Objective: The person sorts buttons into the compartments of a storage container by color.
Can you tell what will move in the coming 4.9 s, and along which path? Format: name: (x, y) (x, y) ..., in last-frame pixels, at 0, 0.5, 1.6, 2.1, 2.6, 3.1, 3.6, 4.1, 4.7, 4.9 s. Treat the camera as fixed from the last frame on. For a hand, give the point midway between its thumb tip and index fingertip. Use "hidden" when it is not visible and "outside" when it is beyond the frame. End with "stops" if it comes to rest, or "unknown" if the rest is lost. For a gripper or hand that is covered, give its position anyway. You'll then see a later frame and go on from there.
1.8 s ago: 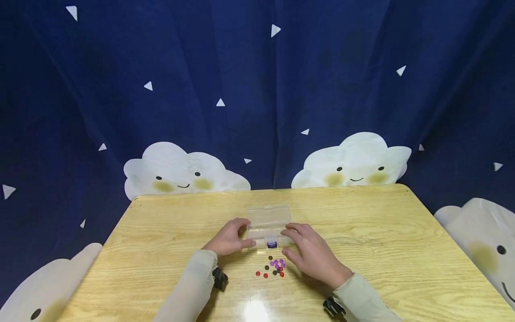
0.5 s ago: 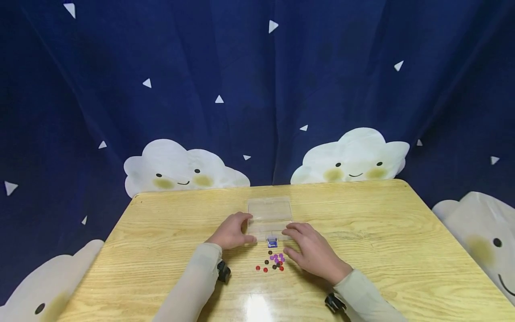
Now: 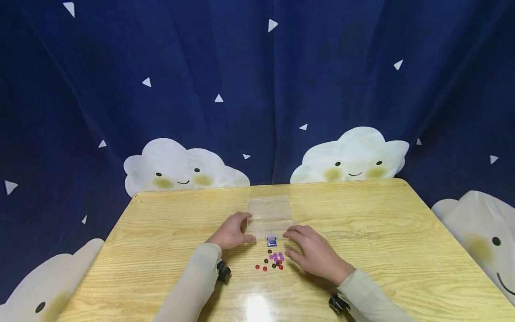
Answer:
right hand: (287, 242) (287, 249) (283, 254) (282, 254) (282, 254) stops

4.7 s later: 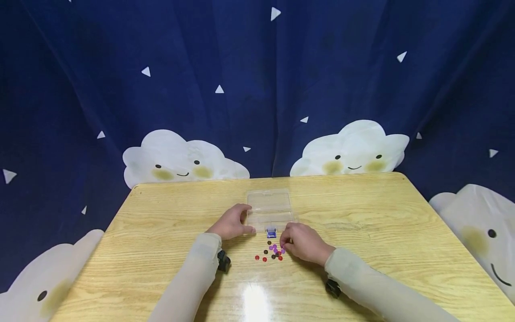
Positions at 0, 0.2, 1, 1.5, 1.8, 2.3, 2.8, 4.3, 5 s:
purple button: (282, 247) (283, 246) (281, 238) (280, 226) (279, 221) (276, 215) (267, 210) stops
right hand: (285, 246) (286, 246) (282, 237) (280, 224) (280, 220) (276, 214) (269, 209) stops

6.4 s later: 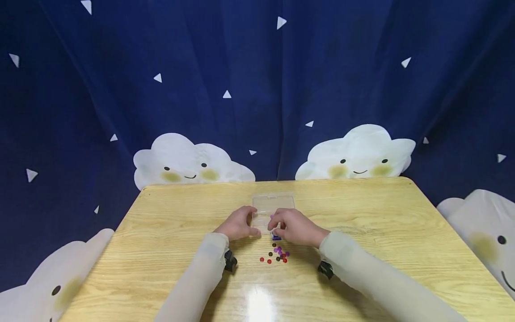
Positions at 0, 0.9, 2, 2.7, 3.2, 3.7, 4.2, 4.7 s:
purple button: (287, 254) (287, 254) (287, 254) (287, 254) (287, 253) (286, 252) (286, 243) (284, 231)
right hand: (273, 231) (287, 242) (289, 251) (289, 252) (290, 252) (288, 251) (288, 243) (286, 229)

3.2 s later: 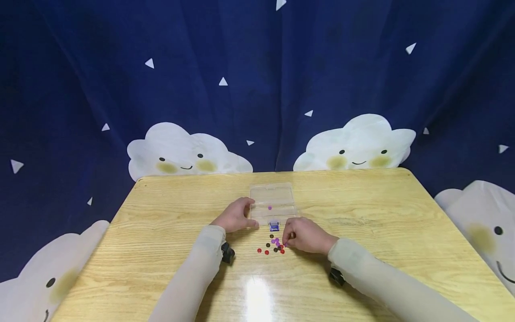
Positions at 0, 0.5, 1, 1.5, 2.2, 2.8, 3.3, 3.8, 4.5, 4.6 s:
purple button: (285, 245) (284, 244) (284, 236) (282, 224) (277, 209) (277, 205) (274, 204) (273, 204) (271, 207) (272, 210)
right hand: (288, 244) (286, 243) (285, 235) (284, 222) (281, 208) (279, 204) (277, 203) (275, 204) stops

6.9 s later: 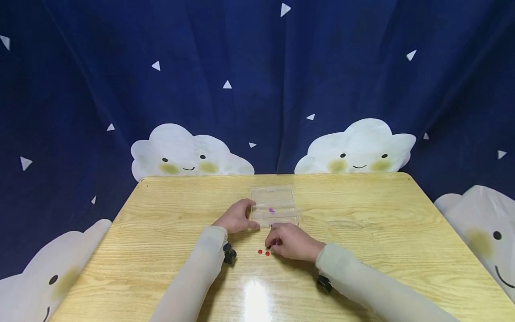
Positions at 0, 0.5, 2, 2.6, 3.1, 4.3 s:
red button: (267, 253) (267, 253) (268, 253) (270, 242) (277, 224) (277, 212)
right hand: (271, 249) (268, 253) (269, 252) (272, 242) (279, 224) (279, 212)

